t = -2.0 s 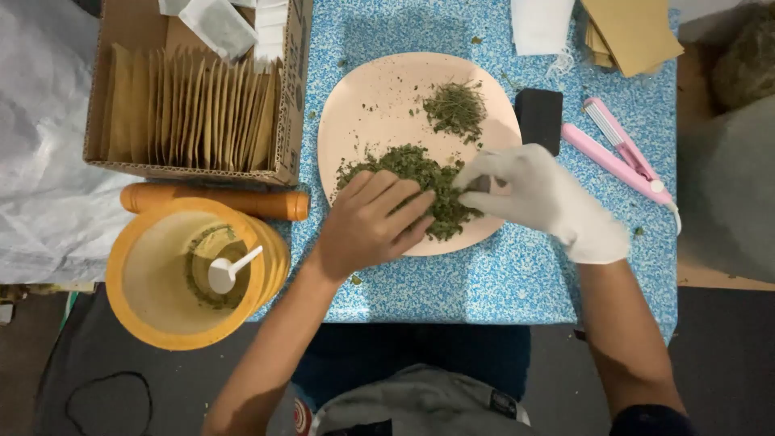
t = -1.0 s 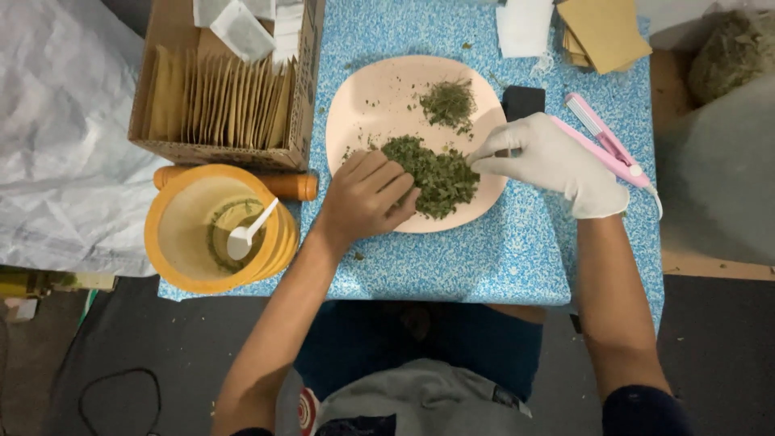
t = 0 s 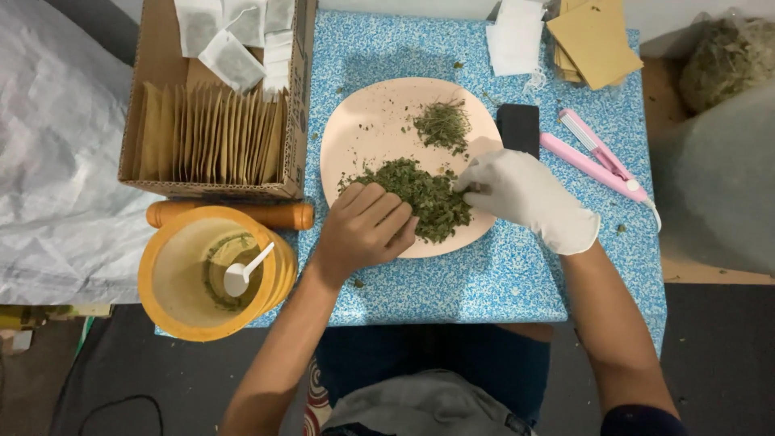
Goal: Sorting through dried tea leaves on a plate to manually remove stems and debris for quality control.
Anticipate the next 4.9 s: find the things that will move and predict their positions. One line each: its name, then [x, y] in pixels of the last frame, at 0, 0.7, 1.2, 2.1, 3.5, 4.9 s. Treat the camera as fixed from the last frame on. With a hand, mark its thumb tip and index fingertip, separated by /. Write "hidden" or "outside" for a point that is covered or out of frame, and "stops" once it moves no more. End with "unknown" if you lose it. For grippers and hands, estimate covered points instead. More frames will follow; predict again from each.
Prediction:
left hand: [417, 214]/[404, 219] [409, 211]/[393, 214] [400, 208]/[389, 214] [423, 183]/[432, 169] [427, 189]/[420, 195] [454, 198]/[454, 198]
right hand: [469, 197]/[459, 186] [462, 193]/[452, 188] [451, 192]/[445, 188] [448, 182]/[441, 173] [469, 192]/[465, 186] [454, 198]/[463, 192]

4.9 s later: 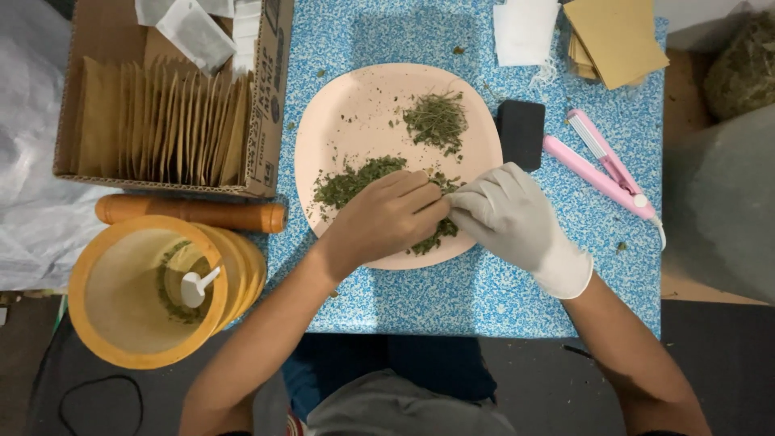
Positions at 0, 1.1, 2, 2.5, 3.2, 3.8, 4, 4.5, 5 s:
pile of dried green tea leaves: [394, 203] [404, 215] [393, 214] [397, 212] [397, 208] stops
left hand: [443, 209]/[442, 209] [439, 199]/[418, 190] [410, 177]/[406, 182] [416, 192]/[410, 190] [421, 202]/[422, 193] [429, 210]/[424, 195] [425, 204]/[424, 192] [431, 204]/[431, 195] [429, 199]/[424, 197]
right hand: [444, 207]/[454, 202] [460, 107]/[461, 90] [414, 234]/[417, 199] [430, 199]/[434, 180] [458, 187]/[442, 180] [436, 199]/[445, 190] [438, 198]/[447, 191] [442, 198]/[450, 192] [444, 195]/[454, 191]

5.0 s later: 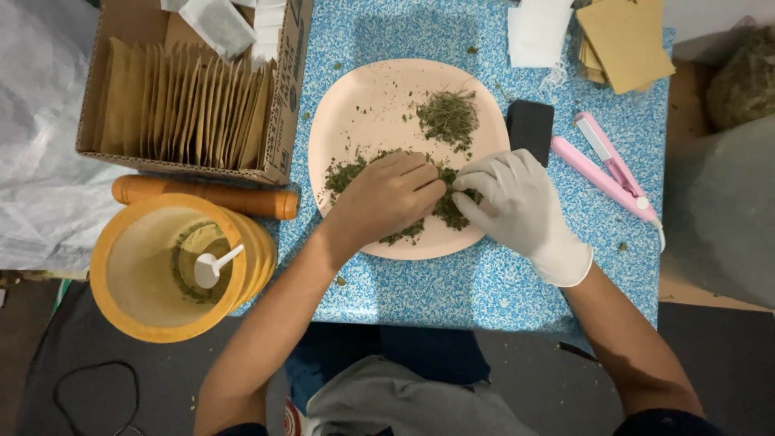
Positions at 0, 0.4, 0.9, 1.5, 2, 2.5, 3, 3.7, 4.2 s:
left hand: [440, 192]/[435, 191] [431, 177]/[425, 179] [436, 176]/[431, 182] [434, 176]/[431, 183] [450, 190]/[445, 195] [448, 190]/[443, 193] [438, 180]/[436, 180] [453, 188]/[454, 164] [427, 166]/[431, 160]
right hand: [454, 190]/[464, 185] [456, 192]/[465, 188] [469, 180]/[472, 173] [441, 189]/[445, 193] [449, 185]/[461, 187] [459, 183]/[463, 183] [455, 185]/[459, 182] [454, 173]/[464, 175] [482, 117]/[484, 102]

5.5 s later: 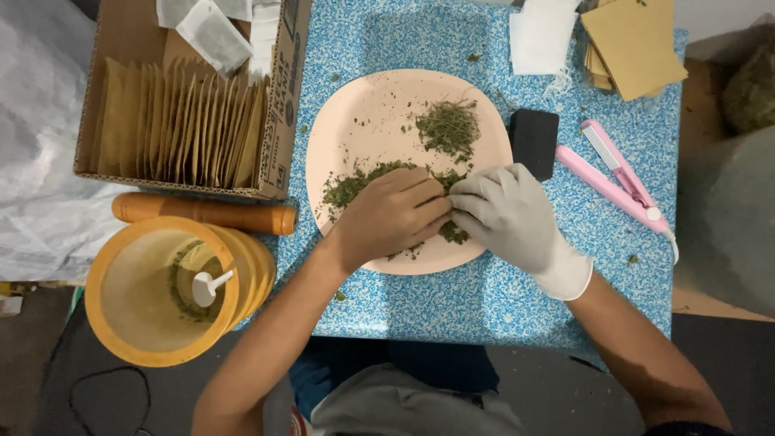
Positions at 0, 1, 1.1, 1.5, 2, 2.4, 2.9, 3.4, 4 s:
pile of dried green tea leaves: [402, 208] [412, 213] [413, 214] [415, 211] [415, 209] [404, 210] [402, 204] [404, 205] [419, 213]
left hand: [448, 211]/[445, 208] [445, 196]/[446, 197] [447, 199]/[447, 200] [438, 189]/[438, 181] [422, 216]/[422, 199] [419, 219]/[424, 209] [438, 219]/[437, 214] [438, 216]/[433, 211] [400, 178]/[409, 181]
right hand: [440, 209]/[448, 200] [449, 206]/[461, 190] [455, 203]/[464, 185] [475, 158]/[477, 163] [458, 152]/[463, 138] [428, 215]/[441, 207] [432, 211]/[446, 208] [441, 209]/[448, 208] [477, 92]/[482, 83]

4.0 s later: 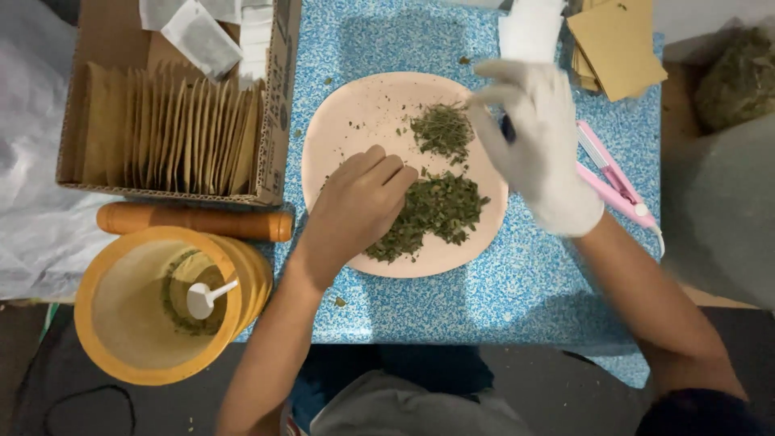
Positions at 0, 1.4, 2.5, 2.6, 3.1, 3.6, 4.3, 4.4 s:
pile of dried green tea leaves: [419, 214] [404, 210] [403, 207] [403, 207] [406, 209] [416, 214] [404, 213] [404, 214]
left hand: [400, 180]/[408, 183] [432, 209]/[428, 208] [435, 213]/[435, 210] [433, 211]/[432, 208] [442, 212]/[436, 209] [408, 174]/[424, 158] [389, 149]/[389, 143] [408, 157]/[401, 148]
right hand: [475, 93]/[481, 84] [441, 212]/[449, 213] [444, 208]/[449, 211] [443, 212]/[448, 210] [440, 215]/[448, 202] [483, 154]/[486, 167] [430, 216]/[431, 206] [429, 212]/[433, 207]

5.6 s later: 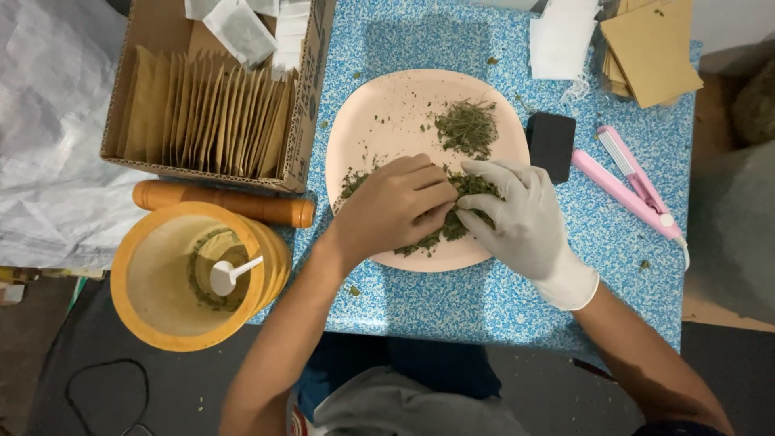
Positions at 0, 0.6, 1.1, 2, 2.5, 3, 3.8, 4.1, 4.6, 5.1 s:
left hand: [456, 204]/[451, 204] [451, 185]/[448, 188] [445, 178]/[443, 186] [443, 176]/[439, 184] [458, 185]/[458, 194] [461, 188]/[461, 194] [459, 194]/[454, 195] [444, 173]/[444, 164] [416, 153]/[434, 147] [428, 176]/[433, 166]
right hand: [455, 202]/[468, 208] [465, 201]/[463, 210] [428, 200]/[440, 194] [417, 213]/[428, 213] [460, 199]/[460, 200] [475, 193]/[474, 189] [468, 188]/[469, 189] [486, 135]/[492, 139] [511, 116]/[502, 106] [435, 230]/[436, 221]

